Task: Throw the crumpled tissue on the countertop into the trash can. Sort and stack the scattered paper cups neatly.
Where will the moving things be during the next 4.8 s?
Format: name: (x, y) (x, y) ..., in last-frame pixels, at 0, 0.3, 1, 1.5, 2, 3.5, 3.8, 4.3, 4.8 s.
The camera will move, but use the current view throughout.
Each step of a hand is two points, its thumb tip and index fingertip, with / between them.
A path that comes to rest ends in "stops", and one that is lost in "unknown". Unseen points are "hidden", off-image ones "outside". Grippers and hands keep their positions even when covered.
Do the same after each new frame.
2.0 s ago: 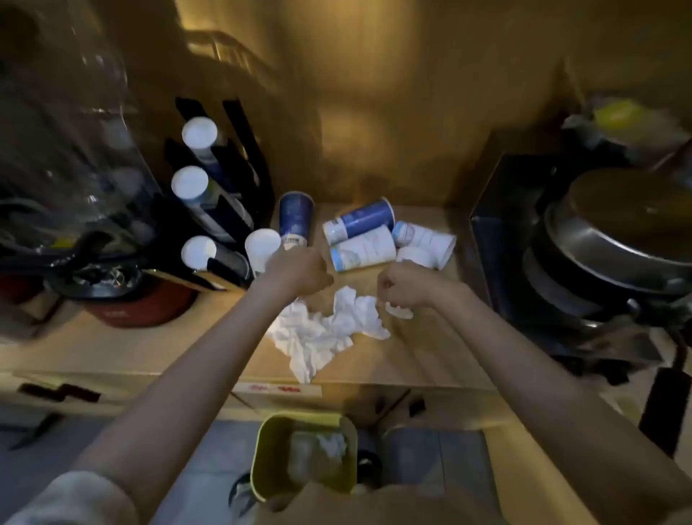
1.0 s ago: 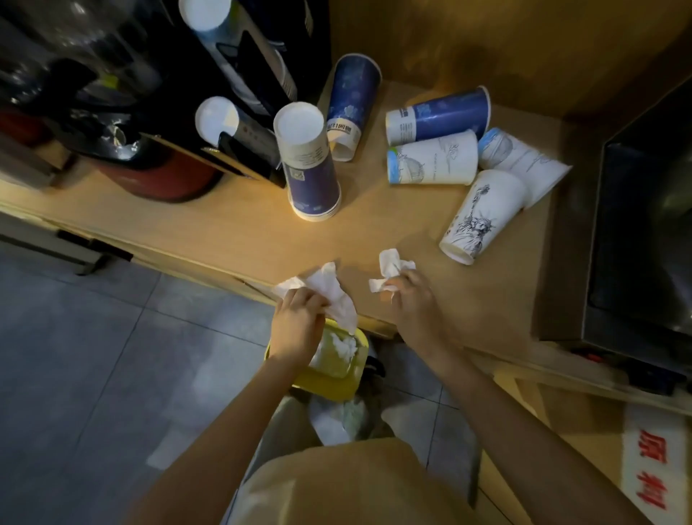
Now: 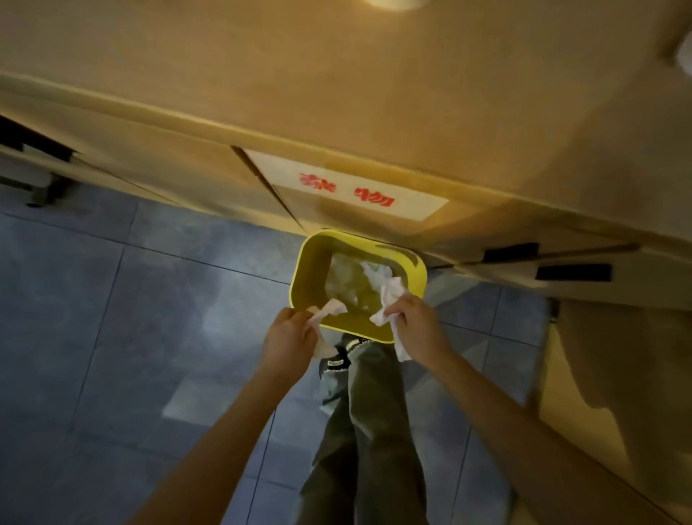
large crumpled white tissue: (325, 316) (339, 289) (349, 282) (349, 282) (349, 282) hidden hidden hidden hidden
small crumpled white tissue: (391, 303) (377, 288) (378, 281) (378, 281) (378, 281) hidden hidden hidden hidden
left hand: (308, 322)/(309, 311) (327, 288)/(327, 286) (323, 294)/(322, 301) (374, 176)/(379, 181) outside outside outside outside outside
right hand: (401, 312)/(387, 316) (382, 301)/(374, 292) (390, 283)/(391, 288) (493, 172)/(473, 178) outside outside outside unknown

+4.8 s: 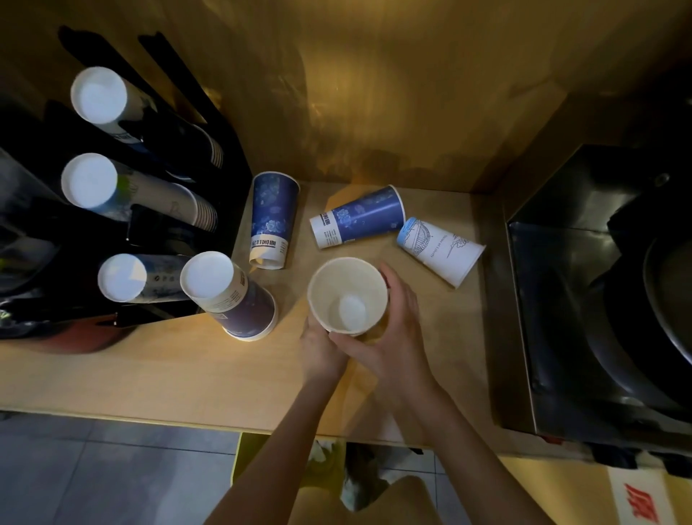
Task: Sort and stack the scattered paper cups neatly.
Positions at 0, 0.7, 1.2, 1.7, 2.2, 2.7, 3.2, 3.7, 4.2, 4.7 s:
white paper cup with light blue base: (344, 325) (349, 314) (353, 312) (351, 313) (346, 315) (349, 313) (433, 292) (442, 289) stops
white paper cup with light blue base: (441, 251) (441, 251) (443, 249) (448, 248) (386, 261) (352, 296) (438, 278) (447, 280) stops
dark blue paper cup: (272, 220) (272, 220) (272, 220) (272, 220) (272, 220) (272, 220) (272, 220) (272, 220) (278, 200) (283, 208)
left hand: (355, 328)/(328, 304) (386, 347)/(314, 265) (376, 333)/(330, 267) (377, 333)/(333, 267) (382, 330)/(324, 266) (380, 327)/(334, 269) (455, 316)/(420, 248) (420, 287)/(397, 238) (294, 231)/(261, 211) (295, 256)/(254, 228)
right hand: (331, 339)/(378, 261) (374, 296)/(401, 257) (461, 243)/(444, 259) (466, 247)/(448, 259) (378, 295)/(415, 219) (341, 333)/(368, 259) (434, 285)/(451, 240) (432, 223)/(440, 201) (352, 200)/(370, 221) (337, 208)/(358, 224)

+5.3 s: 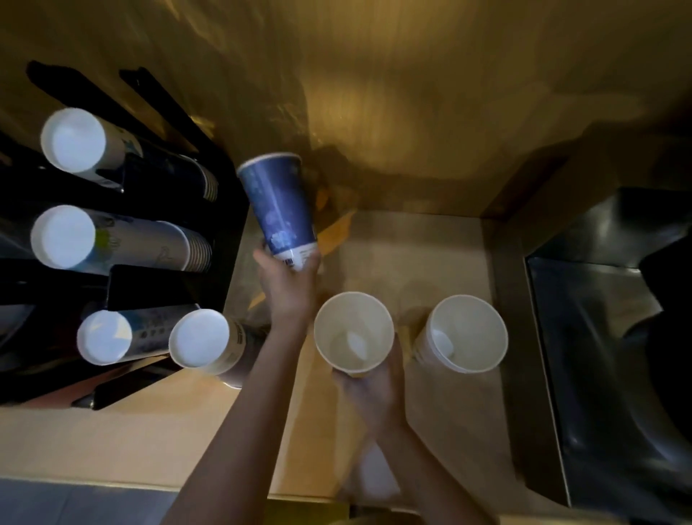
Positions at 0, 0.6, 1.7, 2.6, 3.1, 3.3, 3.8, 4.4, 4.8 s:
dark blue paper cup: (279, 209) (335, 294) (349, 328) (313, 374) stops
dark blue paper cup: (354, 333) (362, 347) (349, 357) (321, 384) stops
dark blue paper cup with QR code: (216, 346) (216, 346) (216, 346) (210, 369) (200, 321) (194, 327) (122, 414) (143, 497) (262, 460)
left hand: (316, 251)/(269, 236) (374, 359)/(321, 307) (333, 385)/(310, 357) (221, 414)/(216, 362) (140, 358)/(124, 306) (62, 329)/(48, 271) (51, 334)/(79, 334) (147, 357)/(173, 376) (100, 332)/(126, 324)
right hand: (325, 367)/(363, 325) (365, 334)/(355, 323) (328, 392)/(364, 329) (185, 377)/(201, 311) (263, 307)/(318, 245) (296, 332)/(347, 265) (238, 421)/(259, 308) (202, 456)/(199, 323) (320, 373)/(320, 254)

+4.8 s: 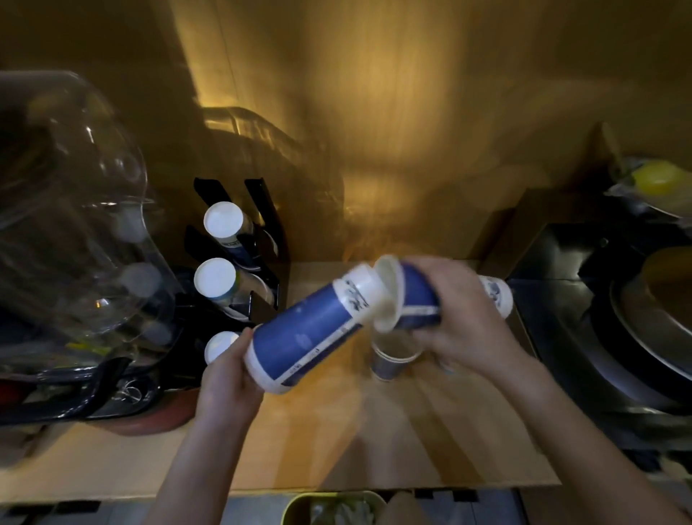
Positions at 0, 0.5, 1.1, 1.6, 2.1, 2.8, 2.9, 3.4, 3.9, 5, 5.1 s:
dark blue paper cup with QR code: (427, 294) (414, 300) (390, 309) (390, 309) (390, 309) (390, 309) (390, 309) hidden hidden hidden hidden
dark blue paper cup with white stripe: (316, 328) (314, 317) (334, 317) (328, 342) (339, 342) (464, 262) (436, 282) (401, 327) hidden (398, 324) (398, 324)
white paper cup with light blue base: hidden hidden hidden hidden hidden (291, 327) (300, 331) (318, 344) (394, 320) (519, 275) (510, 291)
left hand: (255, 328)/(270, 322) (265, 340)/(282, 336) (271, 322)/(293, 319) (298, 340)/(270, 288) (297, 330)/(276, 296) (227, 327)/(255, 316) (237, 331)/(266, 319) (259, 337)/(279, 331) (384, 293)/(364, 267) (551, 284)/(529, 234) (540, 301)/(519, 255)
right hand: (401, 330)/(399, 259) (392, 329)/(434, 278) (372, 359)/(405, 253) (347, 371)/(341, 309) (351, 373)/(351, 306) (411, 315)/(449, 270) (391, 331)/(424, 288) (382, 353)/(417, 302) (391, 364)/(402, 275) (460, 341)/(491, 294) (460, 347)/(488, 304)

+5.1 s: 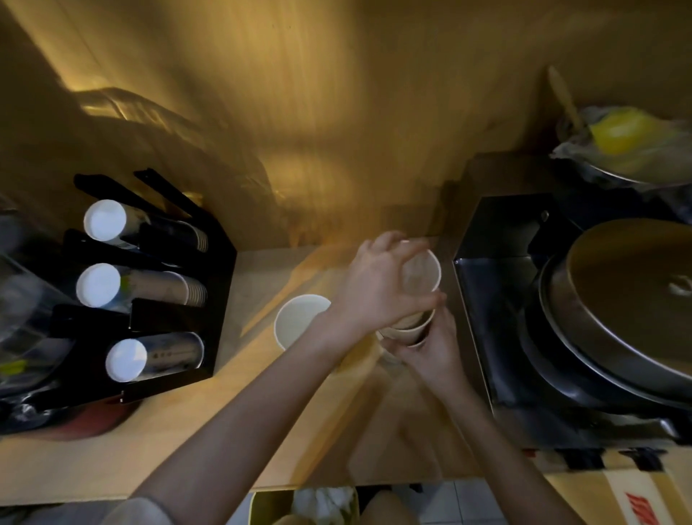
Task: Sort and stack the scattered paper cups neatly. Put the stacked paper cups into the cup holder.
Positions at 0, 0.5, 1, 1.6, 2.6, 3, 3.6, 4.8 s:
white paper cup with light blue base: (401, 339) (409, 331) (419, 306) (285, 273) (3, 362) (83, 369) (118, 360) (136, 359)
dark blue paper cup: (306, 332) (306, 332) (306, 332) (306, 332) (306, 332) (306, 332) (306, 332) (328, 347)
dark blue paper cup with white stripe: (302, 320) (302, 320) (302, 320) (302, 320) (302, 320) (302, 320) (302, 320) (318, 323)
white paper cup with light blue base: (414, 284) (406, 314) (420, 294) (275, 278) hidden hidden hidden hidden
left hand: (443, 295)/(428, 240) (426, 341)/(411, 288) (430, 330)/(427, 262) (312, 312)/(250, 228) outside (83, 386)/(68, 342) (117, 375)/(103, 332) (331, 354)/(319, 282)
right hand: (379, 343)/(415, 293) (393, 363)/(410, 326) (426, 329)/(403, 343) (336, 245)/(282, 255) (22, 402)/(77, 326) (91, 396)/(127, 334) (108, 397)/(121, 347) (328, 338)/(304, 345)

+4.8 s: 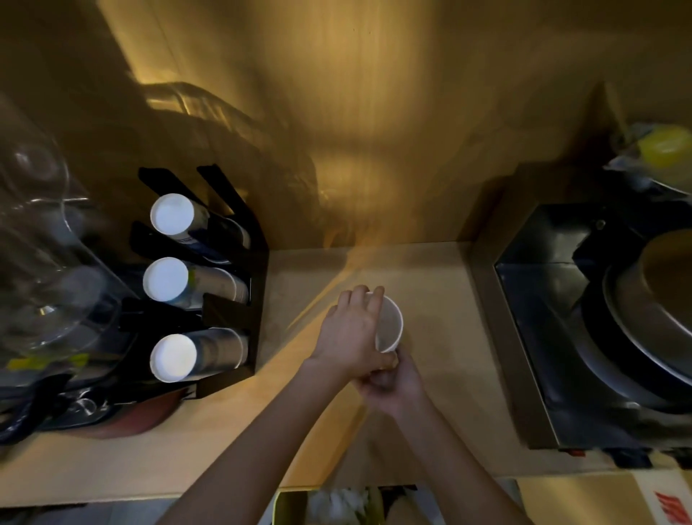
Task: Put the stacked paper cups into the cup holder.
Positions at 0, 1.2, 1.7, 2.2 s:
dark blue paper cup: (384, 346) (142, 142) (167, 179) (180, 197)
left hand: (398, 353)/(382, 282) (81, 170)/(79, 134) (138, 183)/(116, 127) (178, 210)/(159, 176)
right hand: (383, 337)/(362, 344) (129, 209)/(173, 150) (169, 235)/(188, 185) (183, 225)/(193, 205)

